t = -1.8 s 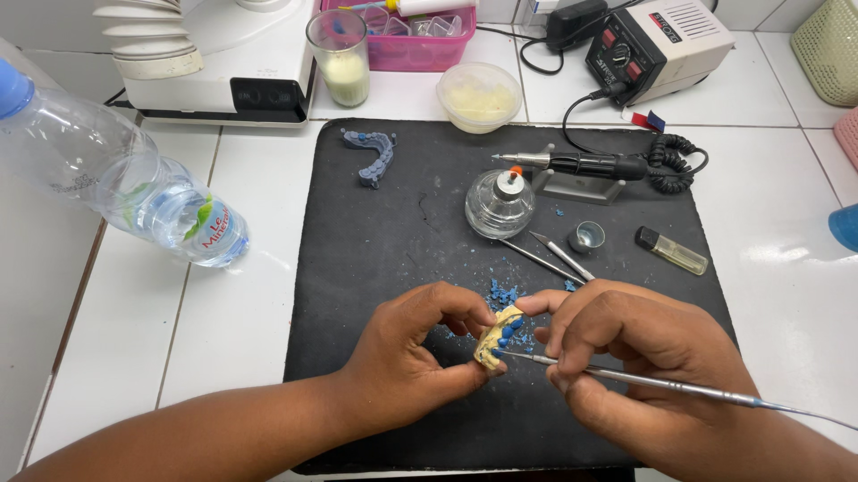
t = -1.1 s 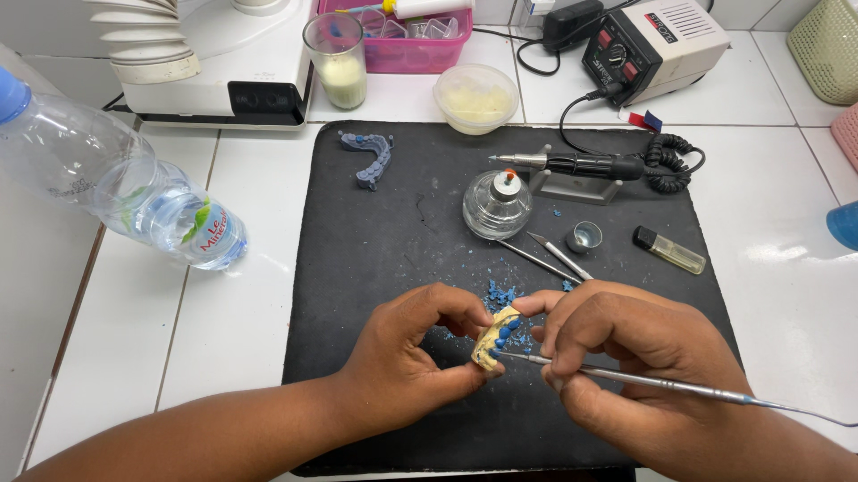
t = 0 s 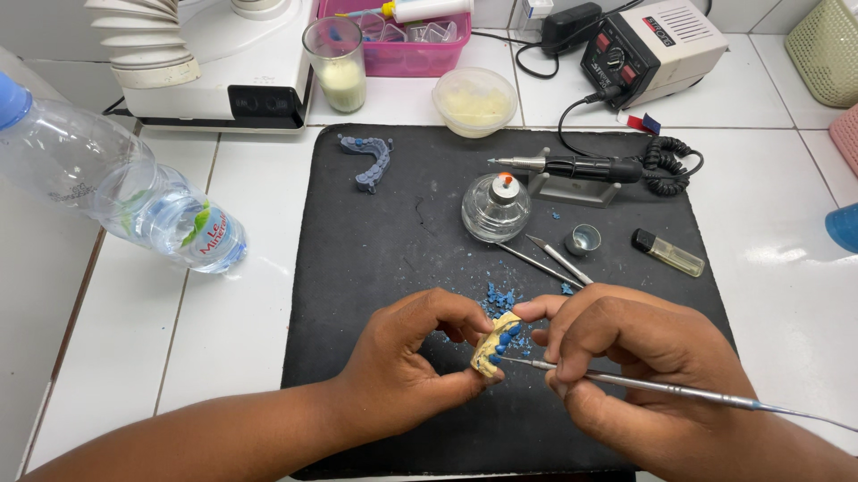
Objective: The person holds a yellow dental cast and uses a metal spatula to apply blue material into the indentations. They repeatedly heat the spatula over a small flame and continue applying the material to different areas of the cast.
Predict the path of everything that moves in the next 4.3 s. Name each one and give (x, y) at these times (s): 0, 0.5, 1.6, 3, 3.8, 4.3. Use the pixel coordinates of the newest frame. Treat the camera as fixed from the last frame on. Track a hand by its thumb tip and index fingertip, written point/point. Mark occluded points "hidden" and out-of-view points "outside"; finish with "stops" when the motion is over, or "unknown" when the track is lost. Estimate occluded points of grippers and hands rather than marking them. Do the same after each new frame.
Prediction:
yellow dental cast with blue wax: (496, 344) (496, 346) (498, 357) (477, 346) (434, 278) (444, 276)
double-ended metal wax spatula: (670, 388) (672, 394) (686, 396) (615, 197) (666, 309) (620, 322)
left hand: (497, 380)/(486, 326) (493, 382)/(486, 329) (492, 392)/(490, 342) (507, 402)/(489, 298) (468, 330)/(434, 226) (477, 317)/(446, 230)
right hand: (563, 390)/(576, 387) (555, 391)/(573, 389) (573, 387)/(591, 385) (551, 183)/(562, 184) (593, 300)/(607, 299) (564, 313)/(577, 319)

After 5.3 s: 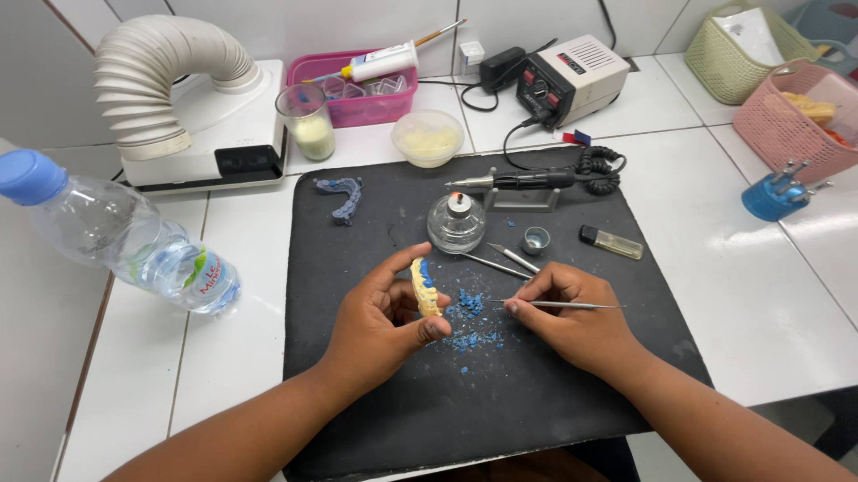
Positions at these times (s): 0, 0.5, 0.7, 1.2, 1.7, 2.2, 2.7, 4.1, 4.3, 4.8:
yellow dental cast with blue wax: (426, 291) (444, 319) (450, 330) (456, 327) (452, 326) (447, 313) (421, 291) (434, 306) (437, 307) (440, 309)
double-ended metal wax spatula: (559, 304) (566, 198) (542, 185) (542, 194) (536, 200) (539, 205) (562, 244) (571, 338) (562, 350) (570, 343)
left hand: (447, 327)/(426, 249) (456, 365)/(458, 280) (466, 382)/(470, 291) (441, 359)/(468, 283) (452, 359)/(465, 282) (451, 346)/(453, 273) (436, 318)/(414, 258) (449, 340)/(426, 274) (450, 342)/(430, 276) (451, 344)/(437, 279)
right hand: (512, 306)/(526, 306) (506, 205)/(520, 206) (489, 193)/(505, 193) (494, 187)/(506, 186) (490, 194)/(500, 192) (491, 197)/(499, 196) (498, 240)/(507, 234) (508, 324)/(521, 283) stops

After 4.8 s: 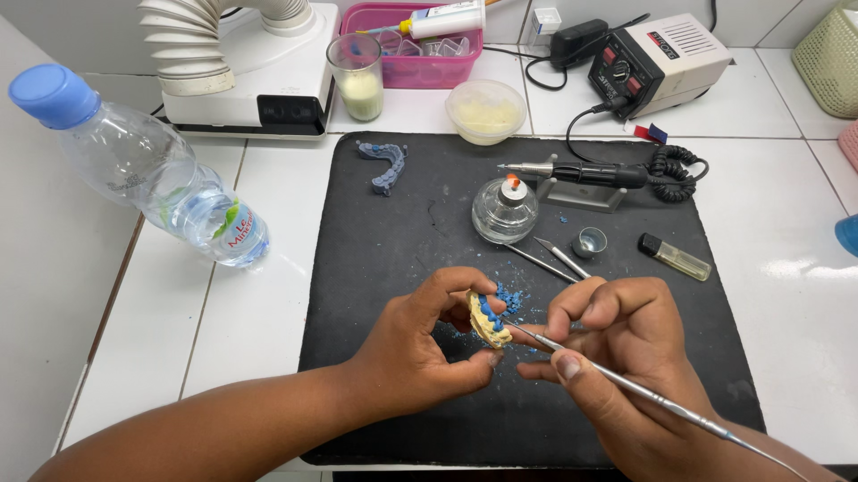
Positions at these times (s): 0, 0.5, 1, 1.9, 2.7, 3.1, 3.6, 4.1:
yellow dental cast with blue wax: (488, 320) (489, 319) (485, 320) (481, 319) (469, 305) (473, 309) stops
double-ended metal wax spatula: (641, 391) (685, 338) (601, 165) (611, 160) (640, 363) (625, 385) (615, 392) (614, 395)
left hand: (494, 360)/(491, 286) (494, 358)/(492, 284) (490, 360)/(490, 288) (485, 359)/(485, 285) (483, 343)/(467, 268) (485, 346)/(472, 276) stops
right hand: (565, 357)/(589, 315) (591, 305)/(615, 272) (538, 169)/(563, 141) (544, 166)/(568, 140) (558, 331)/(584, 281) (544, 353)/(574, 307) (536, 359)/(559, 314) (533, 360)/(558, 318)

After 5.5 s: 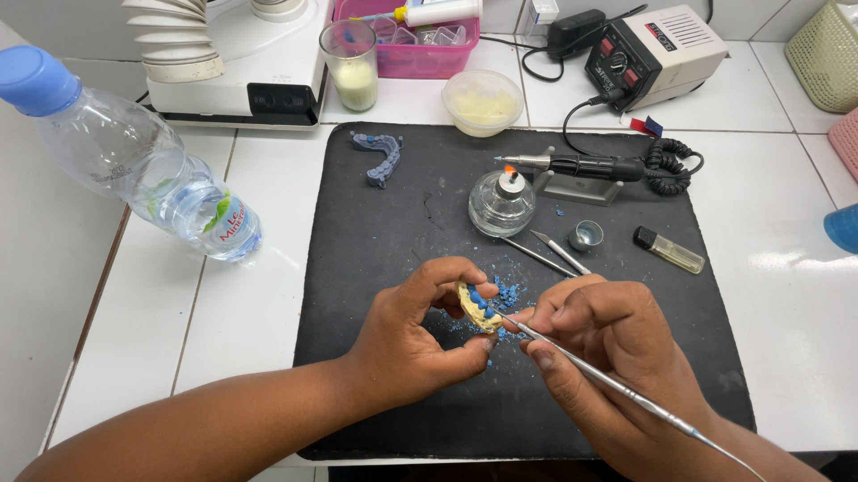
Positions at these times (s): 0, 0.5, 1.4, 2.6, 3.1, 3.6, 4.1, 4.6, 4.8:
yellow dental cast with blue wax: (479, 307) (479, 308) (479, 309) (445, 282) (434, 278) (436, 282) (448, 278) stops
double-ended metal wax spatula: (619, 387) (620, 390) (618, 392) (689, 246) (546, 312) (528, 296) stops
lump of blue wax: hidden hidden hidden hidden hidden hidden hidden (389, 4) outside
left hand: (488, 343)/(480, 277) (487, 344)/(481, 276) (489, 347)/(482, 278) (465, 312)/(441, 252) (452, 304)/(436, 269) (450, 306)/(433, 274) (463, 302)/(446, 269) stops
right hand: (541, 355)/(563, 316) (540, 356)/(563, 317) (544, 359)/(562, 320) (657, 239)/(678, 218) (571, 322)/(530, 313) (596, 209)/(561, 204) (426, 11)/(413, 10) (400, 44)/(393, 34) (402, 26)/(402, 14)

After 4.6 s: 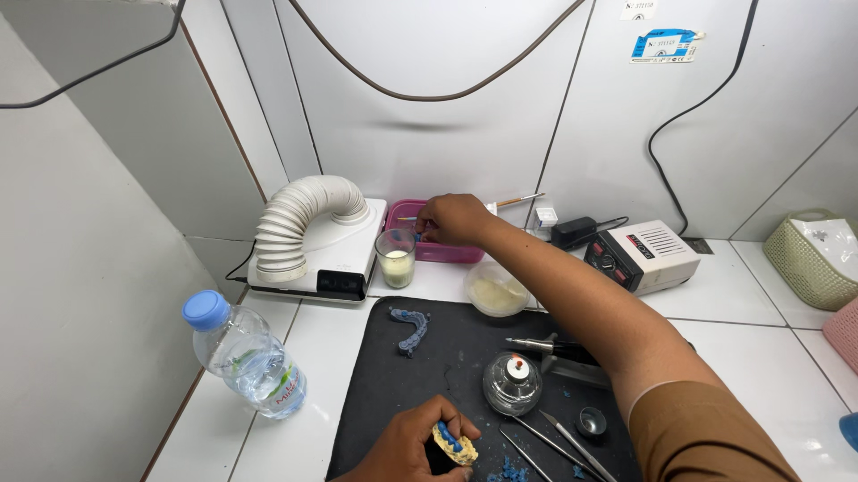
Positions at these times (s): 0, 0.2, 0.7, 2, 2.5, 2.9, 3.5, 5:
yellow dental cast with blue wax: (453, 445) (453, 444) (447, 447) outside outside outside (469, 441) (490, 462)
double-ended metal wax spatula: (528, 458) (528, 458) (528, 458) (564, 459) (649, 450) (649, 387) (603, 367) (585, 371)
lump of blue wax: (418, 237) (418, 229) (546, 265) outside stops
left hand: (469, 468)/(455, 433) (466, 470)/(453, 435) (460, 472)/(445, 438) outside/(513, 470) outside/(529, 478) outside (488, 474)/(478, 412) outside/(493, 445)
right hand: (427, 239)/(422, 232) (429, 229)/(430, 221) (558, 253)/(543, 236) outside outside/(643, 456) (645, 409)/(634, 400) (611, 384)/(605, 379) (578, 389)/(569, 374)

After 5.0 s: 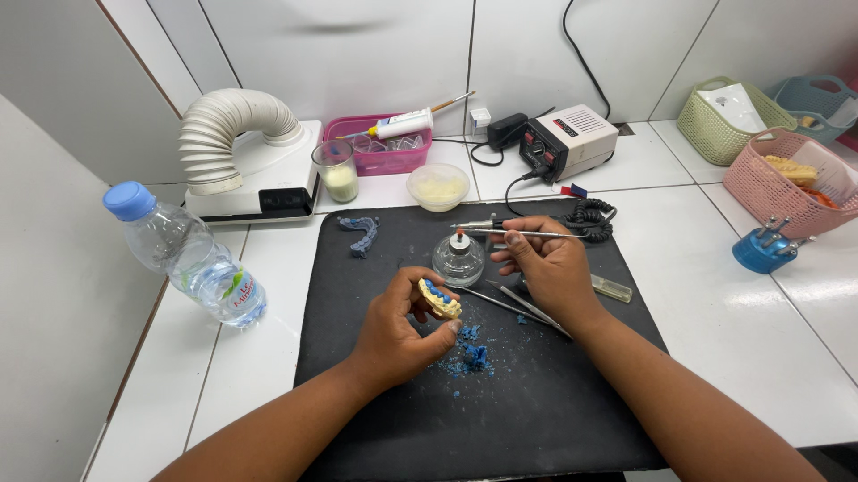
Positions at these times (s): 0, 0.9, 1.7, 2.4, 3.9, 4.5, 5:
yellow dental cast with blue wax: (438, 299) (441, 299) (421, 287) (425, 290) (432, 293) stops
double-ended metal wax spatula: (523, 233) (528, 233) (536, 291) (523, 299) (521, 309) (509, 311) (504, 308)
left hand: (454, 325)/(440, 285) (455, 318)/(442, 283) (434, 299)/(422, 270) (438, 303)/(427, 275) (443, 307)/(434, 279) stops
right hand: (511, 234)/(504, 227) (512, 235)/(506, 229) (520, 310)/(525, 309) (511, 322)/(513, 323) (507, 329)/(513, 329) (491, 333)/(496, 331) (488, 330)/(492, 330)

